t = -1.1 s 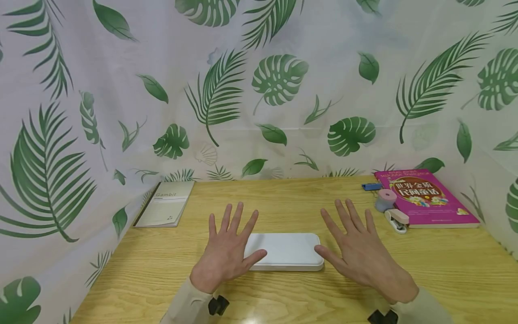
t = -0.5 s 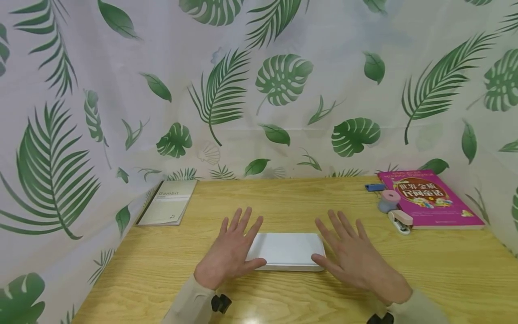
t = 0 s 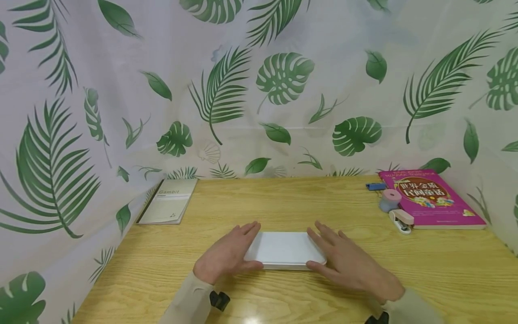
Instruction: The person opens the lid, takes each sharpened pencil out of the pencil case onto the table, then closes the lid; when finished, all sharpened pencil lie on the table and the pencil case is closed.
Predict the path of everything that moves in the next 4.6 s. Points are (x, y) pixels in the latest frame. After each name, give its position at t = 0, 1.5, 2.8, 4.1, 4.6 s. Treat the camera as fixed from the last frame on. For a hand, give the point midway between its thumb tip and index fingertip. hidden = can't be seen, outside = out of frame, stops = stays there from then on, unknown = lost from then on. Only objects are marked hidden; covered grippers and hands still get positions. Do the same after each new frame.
white pencil case: (285, 250) (285, 250) (283, 247) (284, 236) (283, 235)
left hand: (269, 237) (266, 242) (261, 231) stops
right hand: (312, 238) (315, 243) (316, 226) (320, 203) (320, 199)

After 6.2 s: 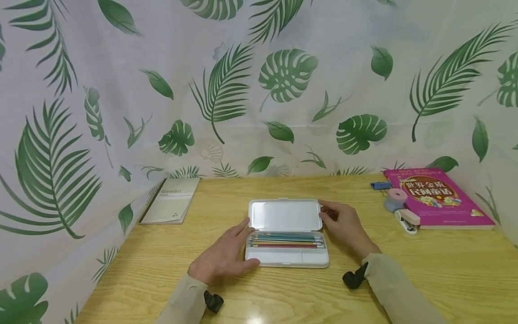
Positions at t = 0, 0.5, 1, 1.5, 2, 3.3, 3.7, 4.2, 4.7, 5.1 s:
teal pencil: hidden hidden hidden hidden hidden hidden hidden (286, 241) (289, 238) (306, 232)
right hand: (322, 203) (322, 205) (322, 205) (323, 203) (314, 223) (316, 237) (317, 237) (317, 235) (322, 233) (340, 228)

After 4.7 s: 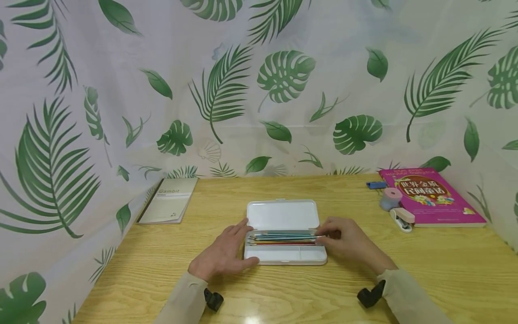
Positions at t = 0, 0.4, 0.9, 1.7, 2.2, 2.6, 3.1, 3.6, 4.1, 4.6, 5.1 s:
teal pencil: (287, 237) (304, 230) (375, 223) (380, 227) stops
right hand: (319, 231) (337, 227) (392, 228) (399, 236) (399, 235) (386, 227) (331, 222) (311, 234) (312, 237) stops

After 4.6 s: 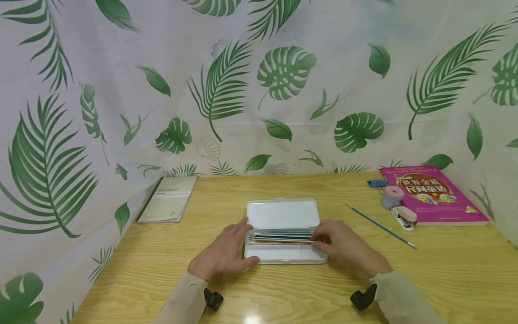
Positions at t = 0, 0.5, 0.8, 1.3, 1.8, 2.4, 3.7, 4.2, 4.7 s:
yellow pencil: (282, 238) (283, 239) (286, 238) (298, 230) (365, 221) (378, 227) stops
right hand: (315, 237) (316, 235) (317, 234) (330, 230) (378, 226) (396, 234) (382, 228) (330, 228) (311, 233)

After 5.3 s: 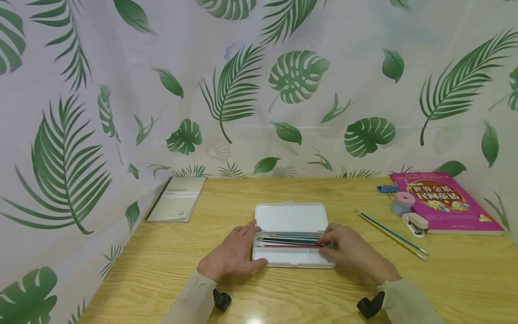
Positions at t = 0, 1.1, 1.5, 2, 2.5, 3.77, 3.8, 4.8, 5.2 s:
red pencil: (292, 246) (292, 246) (292, 246) (294, 245) (299, 240) (384, 237) (384, 237) (388, 238) (388, 238)
right hand: (321, 241) (324, 243) (324, 242) (325, 239) (333, 236) (401, 248) (402, 248) (374, 234) (331, 232)

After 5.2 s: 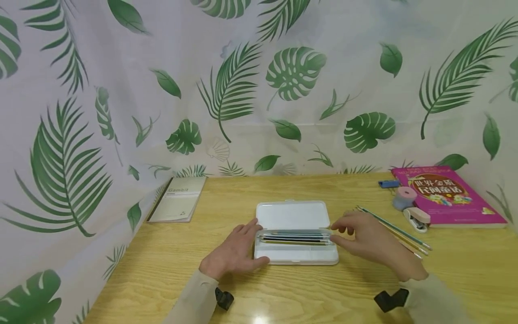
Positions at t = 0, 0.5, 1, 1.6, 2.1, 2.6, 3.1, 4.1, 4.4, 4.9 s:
yellow pencil: (295, 242) (295, 242) (295, 242) (293, 243) (293, 243) (294, 243) (305, 226) (379, 230) (380, 233) (381, 234)
right hand: (332, 229) (325, 238) (323, 233) (323, 237) (325, 240) (325, 240) (336, 226) (397, 239) (398, 243) (398, 247)

